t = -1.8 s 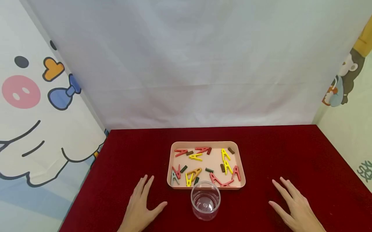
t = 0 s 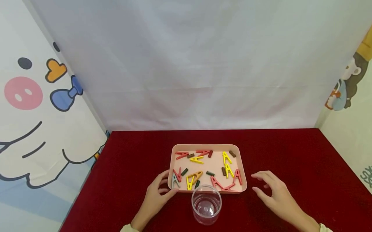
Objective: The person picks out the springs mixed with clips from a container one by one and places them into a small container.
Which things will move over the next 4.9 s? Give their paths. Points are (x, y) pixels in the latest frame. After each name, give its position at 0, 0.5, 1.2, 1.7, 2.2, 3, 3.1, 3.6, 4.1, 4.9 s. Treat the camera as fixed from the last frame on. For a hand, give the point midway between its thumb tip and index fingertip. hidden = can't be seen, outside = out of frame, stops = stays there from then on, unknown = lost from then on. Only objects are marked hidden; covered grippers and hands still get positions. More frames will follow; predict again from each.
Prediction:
right hand: (246, 179) (240, 174) (231, 172) (228, 172) (225, 171) (221, 170) stops

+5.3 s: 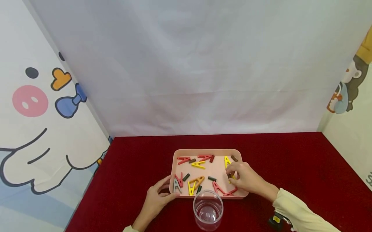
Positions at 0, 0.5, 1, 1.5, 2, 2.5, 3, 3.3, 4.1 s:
brown coil spring: (230, 176) (230, 178) (230, 180) (229, 183) (229, 185) (227, 189) (224, 192) (221, 195) (216, 200)
right hand: (224, 173) (224, 176) (224, 177) (224, 180) (224, 182) (221, 186) (217, 189) (215, 191) (209, 197)

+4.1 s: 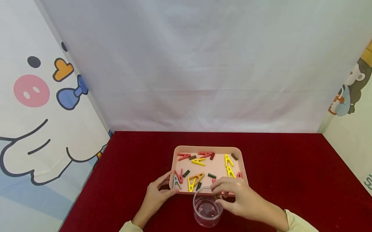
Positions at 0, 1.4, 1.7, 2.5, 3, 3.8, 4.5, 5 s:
brown coil spring: (217, 197) (208, 201) (201, 201) stops
right hand: (210, 193) (203, 198) (204, 196) (208, 183) (209, 180) (210, 174) (210, 173) (211, 171)

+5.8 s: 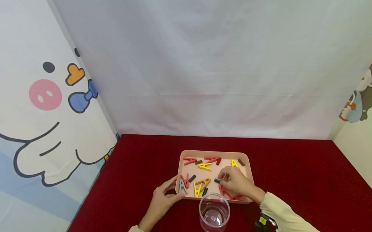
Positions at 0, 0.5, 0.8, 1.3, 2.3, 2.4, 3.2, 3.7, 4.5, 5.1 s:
dark green coil spring: (217, 181) (218, 181) (218, 182) (219, 181) (223, 181) (223, 181) (225, 181) (226, 182) (228, 184) (228, 185)
right hand: (216, 177) (217, 178) (217, 179) (218, 179) (220, 178) (220, 178) (222, 178) (224, 179) stops

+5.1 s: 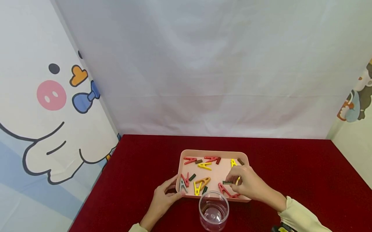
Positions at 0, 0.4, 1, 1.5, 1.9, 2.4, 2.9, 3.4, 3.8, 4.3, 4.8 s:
dark green coil spring: (227, 182) (227, 184) (227, 185) (226, 186) (224, 191) (220, 192) (215, 194) (214, 196) (213, 200) (209, 213) hidden
right hand: (224, 179) (224, 180) (224, 182) (223, 184) (220, 188) (218, 189) (216, 192) (214, 193) (212, 195) (210, 193) (210, 185)

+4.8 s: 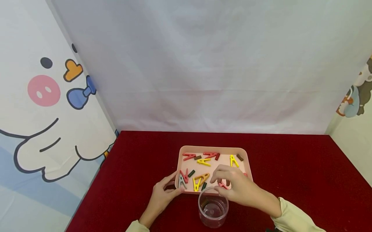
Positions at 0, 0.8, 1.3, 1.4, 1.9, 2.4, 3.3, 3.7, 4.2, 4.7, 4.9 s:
right hand: (209, 181) (207, 176) (207, 175) (206, 175) (205, 176) (204, 178) (202, 180) (201, 181) stops

